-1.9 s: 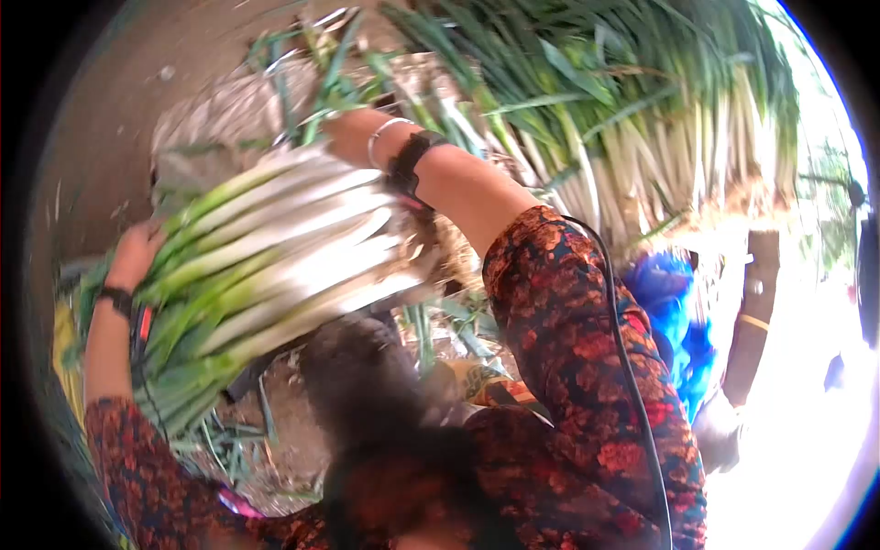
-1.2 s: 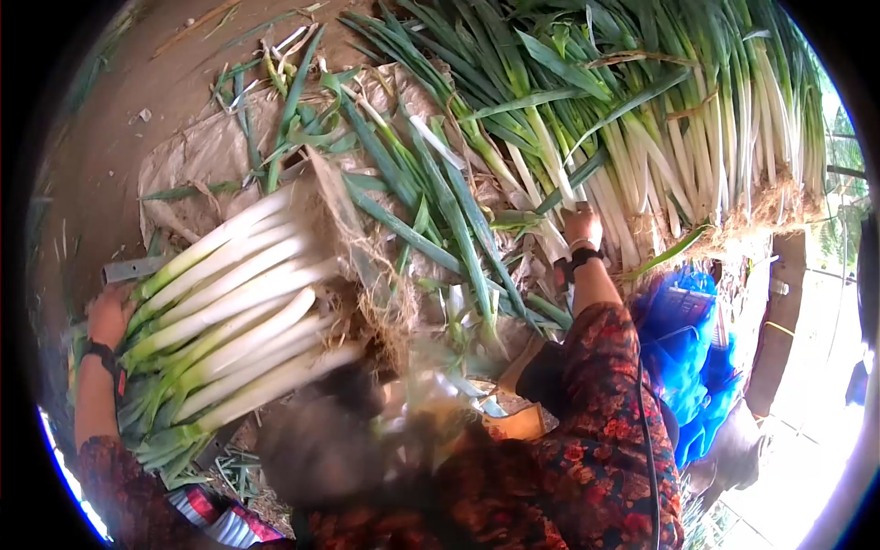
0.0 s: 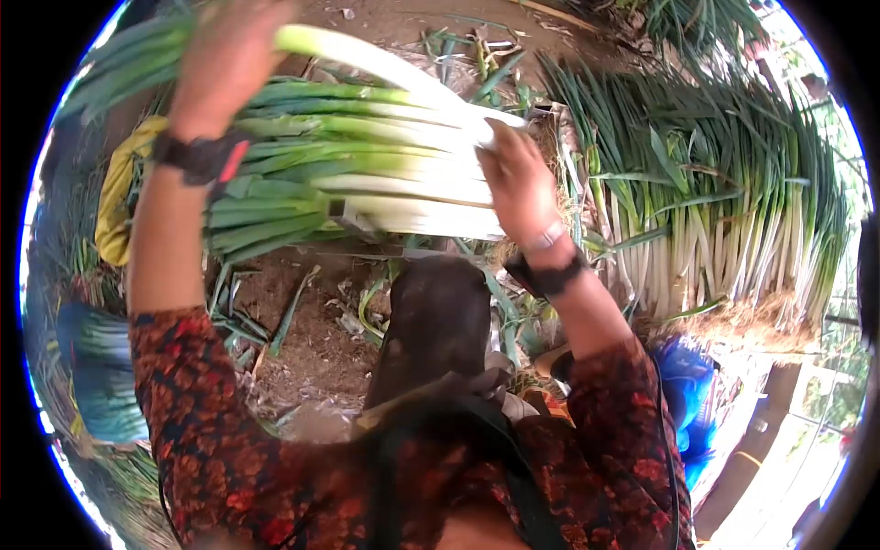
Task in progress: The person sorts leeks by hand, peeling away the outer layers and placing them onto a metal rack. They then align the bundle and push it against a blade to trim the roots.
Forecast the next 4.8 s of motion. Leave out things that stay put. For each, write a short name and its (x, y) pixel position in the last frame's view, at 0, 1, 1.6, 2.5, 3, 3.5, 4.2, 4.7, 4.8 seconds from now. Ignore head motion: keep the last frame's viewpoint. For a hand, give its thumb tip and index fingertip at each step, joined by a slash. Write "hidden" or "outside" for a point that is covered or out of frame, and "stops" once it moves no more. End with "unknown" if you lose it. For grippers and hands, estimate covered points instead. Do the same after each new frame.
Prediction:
curved leek: (323, 45) (390, 106) (376, 95) (376, 95) (376, 95) hidden hidden hidden hidden
thick leek: hidden hidden (694, 223) (544, 171) (366, 95) (382, 96) stops
long leek: hidden hidden hidden hidden hidden hidden (650, 240) (654, 216) (648, 221)
left hand: (280, 41)/(298, 11) (345, 93)/(343, 88) (343, 96)/(343, 86) (539, 170)/(549, 176) (313, 94)/(320, 70) (330, 101)/(336, 81) (325, 98)/(330, 82) (629, 215)/(660, 221) (645, 248)/(665, 256)
right hand: (486, 154)/(492, 124) (532, 105)/(530, 86) (694, 253)/(709, 253) (577, 274)/(581, 259) (484, 129)/(489, 117) (515, 116)/(515, 104) (646, 266)/(652, 267) (645, 295)/(640, 299) (645, 338)/(638, 336)

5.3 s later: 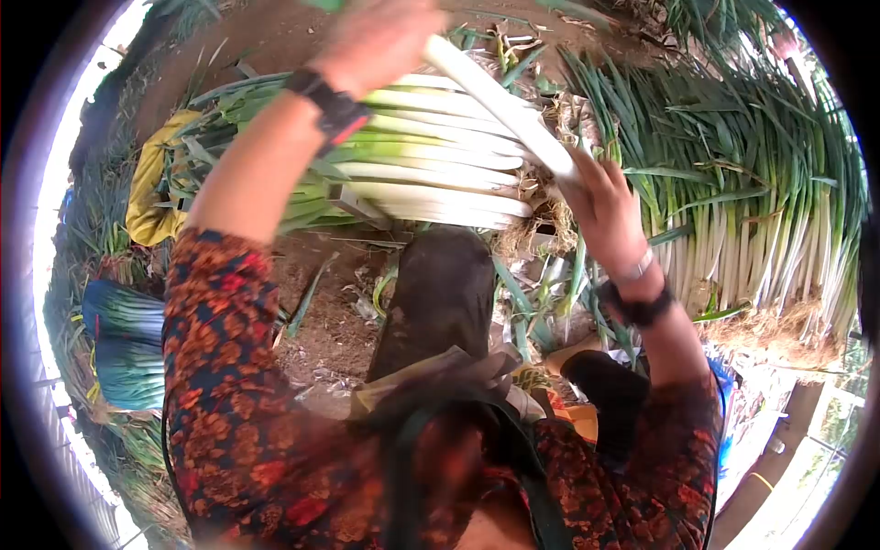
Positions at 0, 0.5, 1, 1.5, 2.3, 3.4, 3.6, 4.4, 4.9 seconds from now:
long leek: (440, 52) (396, 86) (402, 96) (398, 88) stops
pair of leeks: hidden hidden hidden hidden hidden hidden (663, 244) (655, 199) (604, 198)
left hand: (430, 31)/(430, 39) (375, 108)/(373, 94) (378, 112)/(376, 99) (257, 101)/(264, 94) (211, 153)/(207, 156) (616, 264)/(622, 253) (616, 243)/(618, 234) (622, 225)/(613, 226) (634, 194)/(622, 204)
right hand: (567, 187)/(571, 151) (492, 122)/(497, 104) (467, 113)/(490, 96) (469, 113)/(491, 93) (468, 114)/(493, 95) (642, 217)/(643, 216) (660, 273)/(668, 279) (631, 236)/(624, 238) (574, 334)/(612, 309)

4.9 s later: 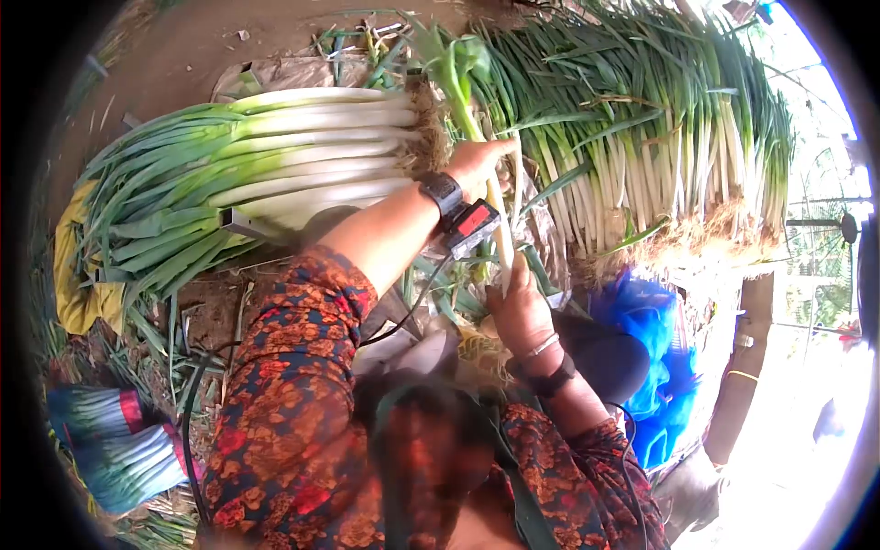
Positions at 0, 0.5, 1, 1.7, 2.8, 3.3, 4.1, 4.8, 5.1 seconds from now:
pair of leeks: (484, 151) (481, 134) (489, 149) (424, 102) (199, 99) (270, 102) (267, 101) (274, 109) (290, 105)
blue-green leek leaf: hidden hidden (557, 8) (566, 137) hidden hidden hidden hidden hidden
left hand: (514, 140)/(505, 154) (502, 123)/(510, 135) (510, 163)/(507, 164) (432, 71)/(440, 66) (177, 100)/(188, 111) (257, 102)/(255, 90) (237, 98)/(245, 89) (260, 117)/(256, 109) (264, 130)/(270, 102)
right hand: (491, 288)/(521, 254) (510, 225)/(500, 228) (507, 83)/(519, 87) (619, 239)/(632, 229) (337, 102)/(333, 70) (349, 95)/(338, 75) (578, 97)/(588, 91) (363, 103)/(368, 100) (364, 103)/(368, 94)

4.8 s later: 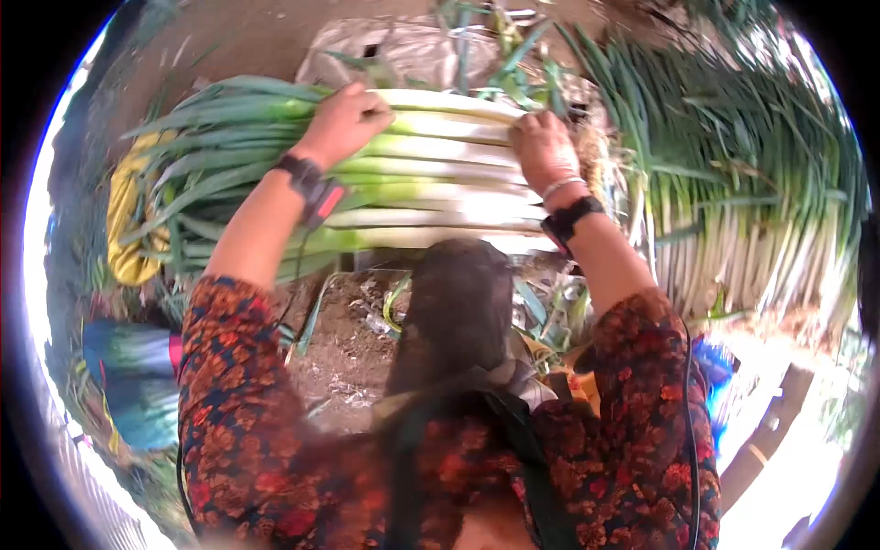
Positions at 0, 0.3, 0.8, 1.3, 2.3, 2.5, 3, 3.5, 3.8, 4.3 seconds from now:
pair of leeks: (399, 104) (419, 103) (417, 96) (410, 92) (410, 92) (410, 92) hidden hidden hidden hidden
leafy leek: hidden hidden hidden hidden (653, 216) (693, 240) (651, 353) (323, 328) (379, 245) (456, 266)
left hand: (388, 124)/(381, 110) (390, 140)/(400, 104) (381, 134)/(396, 96) (670, 288)/(683, 263) (666, 289)/(666, 280) (657, 282)/(653, 274) (646, 272)/(673, 278) (266, 215)/(266, 205) (341, 228)/(346, 213) (336, 185)/(328, 154)
right hand: (515, 131)/(520, 127) (517, 132)/(520, 119) (519, 124)/(517, 109) (713, 250)/(712, 249) (604, 255)/(596, 254) (666, 289)/(655, 285) (622, 477)/(627, 454) (562, 302)/(575, 280) (522, 236)/(526, 212) (535, 298)/(525, 288)

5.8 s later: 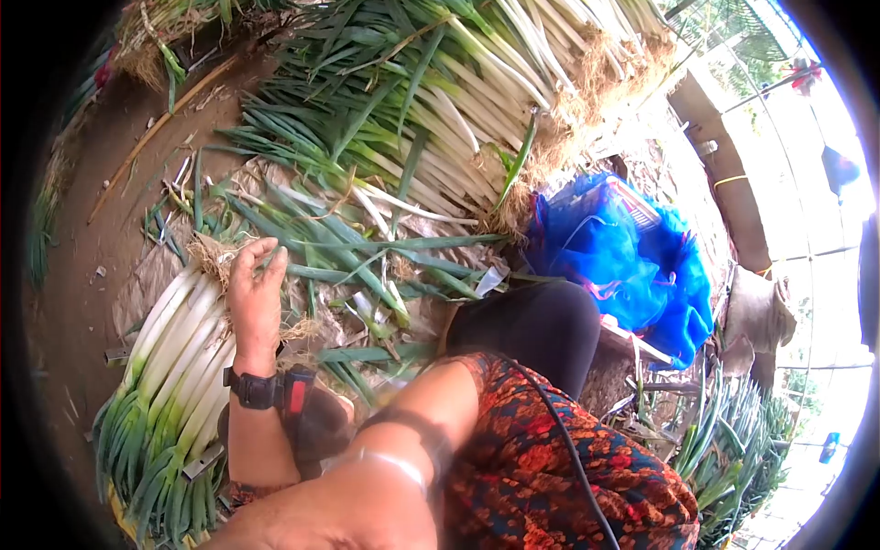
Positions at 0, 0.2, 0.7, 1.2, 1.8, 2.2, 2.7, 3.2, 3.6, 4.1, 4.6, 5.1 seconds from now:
slender leek: (447, 106) (447, 106) (447, 106) (379, 107) (276, 245) (284, 484) (162, 506) (188, 423) (192, 412) hidden hidden hidden
thick leek with roots: hidden hidden hidden hidden hidden hidden hidden hidden hidden (443, 136) (396, 150) (334, 199)
left hand: (278, 256)/(273, 247) (293, 252)/(290, 243) (291, 271)/(287, 261) (289, 277)/(283, 264) (289, 291)/(276, 271) (351, 312)/(335, 280) (131, 436)/(125, 432) (174, 447)/(166, 442) (163, 434)/(161, 435) (156, 429)/(159, 441) (156, 431)/(158, 440) (157, 430)/(155, 433)
right hand: outside outside (349, 156)/(348, 138) (392, 174)/(404, 181) (334, 281)/(334, 289) (476, 495)/(446, 485) (350, 422)/(343, 406) (233, 358)/(222, 345) (224, 321)/(210, 304) (458, 171)/(470, 160) (399, 223)/(407, 219) (303, 249)/(308, 252)

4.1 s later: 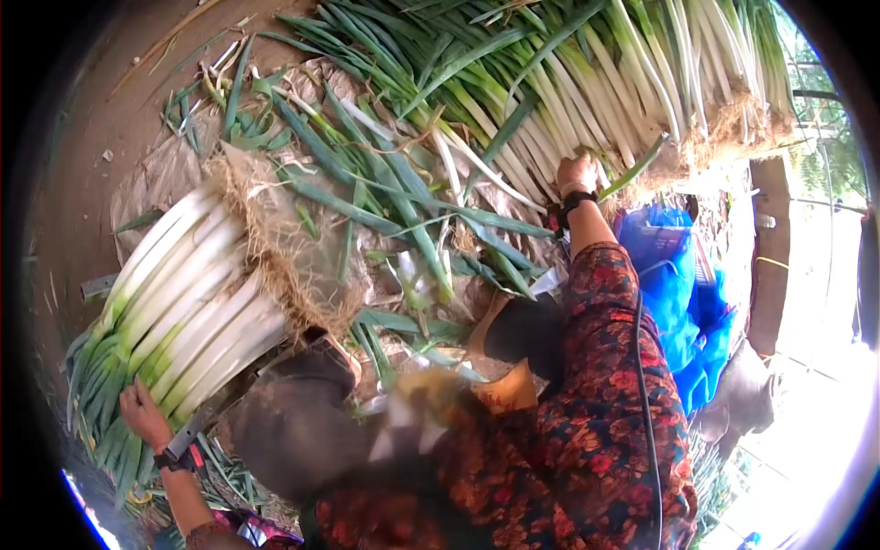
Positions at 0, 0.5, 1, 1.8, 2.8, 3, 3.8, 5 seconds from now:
thick leek with roots: (553, 110) (494, 102) (425, 141) (150, 375) (169, 325) stops
left hand: (135, 379)/(138, 391) (136, 382)/(137, 390) (137, 382)/(133, 382) (152, 390)/(143, 384) (141, 403)/(128, 400) (137, 403)/(132, 399) (174, 475)/(179, 469) (132, 393)/(123, 378)
right hand: (563, 158)/(577, 151) (477, 190)/(485, 186) (374, 205)/(379, 208) (162, 399)/(141, 379) (174, 325)/(181, 292) (179, 324)/(174, 271) stops

